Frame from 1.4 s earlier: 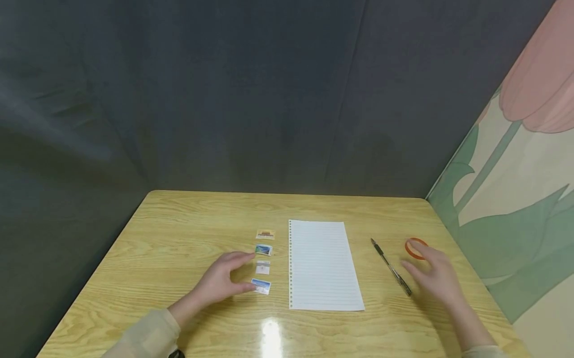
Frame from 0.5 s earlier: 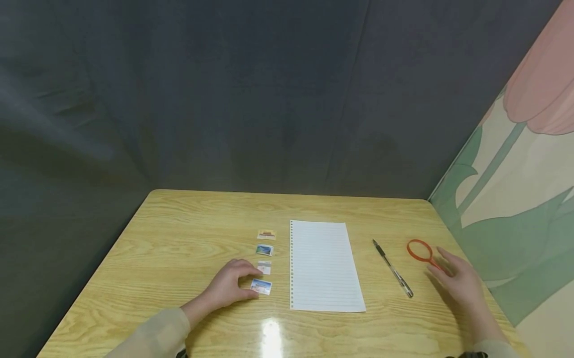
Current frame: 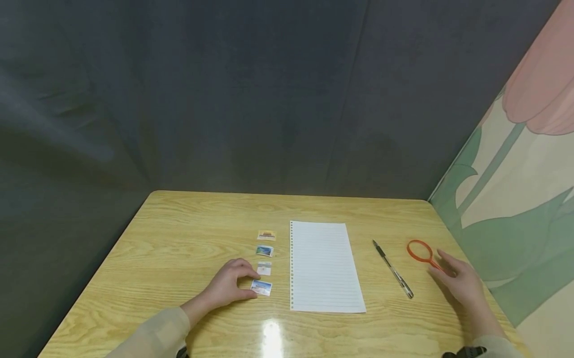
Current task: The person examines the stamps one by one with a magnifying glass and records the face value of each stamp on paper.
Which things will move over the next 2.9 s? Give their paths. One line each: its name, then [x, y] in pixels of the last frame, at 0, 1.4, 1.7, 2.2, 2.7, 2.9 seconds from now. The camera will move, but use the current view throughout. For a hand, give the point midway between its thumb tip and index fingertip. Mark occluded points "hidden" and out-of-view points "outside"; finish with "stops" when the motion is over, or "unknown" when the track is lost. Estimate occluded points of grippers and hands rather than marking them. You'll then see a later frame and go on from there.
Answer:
red-orange magnifying glass: [427, 257] [427, 258] [427, 259] [420, 252] [373, 253] [355, 254]
right hand: [441, 258] [442, 264] [443, 265] [436, 259] [388, 257] [369, 259]

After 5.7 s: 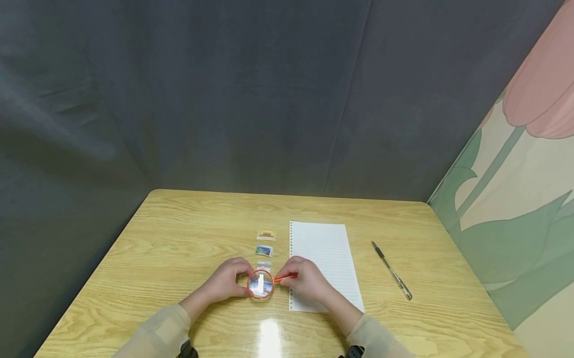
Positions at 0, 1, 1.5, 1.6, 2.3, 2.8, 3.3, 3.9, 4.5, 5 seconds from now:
red-orange magnifying glass: [271, 281] [292, 276] [355, 259] [367, 257] [414, 254] [420, 260] stops
right hand: [285, 281] [306, 277] [369, 264] [381, 262] [426, 260] [434, 265] [435, 265] [419, 255] [394, 255] [388, 256]

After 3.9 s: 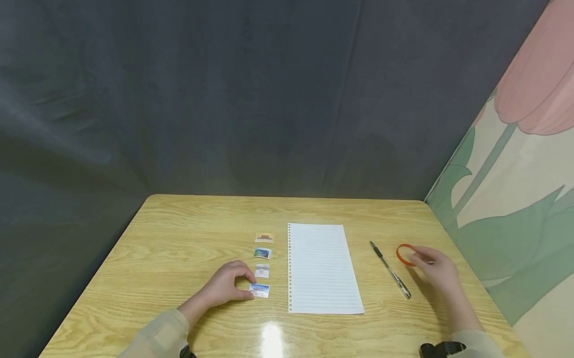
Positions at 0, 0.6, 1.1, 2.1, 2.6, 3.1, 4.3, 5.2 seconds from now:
black ballpoint pen: [390, 271] [390, 271] [390, 271] [387, 262] [387, 264] [380, 272] [382, 250] [355, 242]
left hand: [262, 290] [262, 291] [262, 291] [262, 290] [262, 291] [262, 291] [265, 283] [315, 285]
right hand: [417, 253] [393, 255] [386, 255] [385, 259] [385, 258] [380, 254] [366, 244] [338, 240]

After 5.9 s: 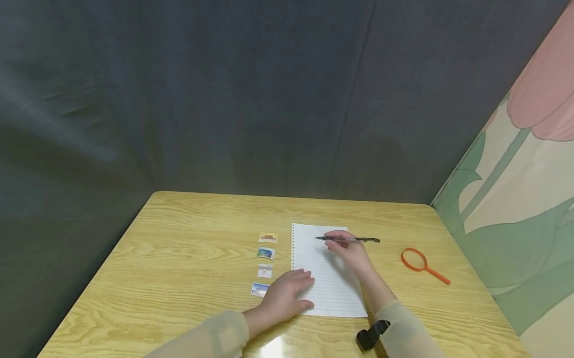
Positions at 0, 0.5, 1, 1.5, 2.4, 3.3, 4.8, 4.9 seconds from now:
black ballpoint pen: [348, 239] [340, 232] [328, 230] stops
right hand: [332, 239] [327, 235] [318, 235] [315, 236] [313, 234] [313, 242] [318, 238] [318, 239]

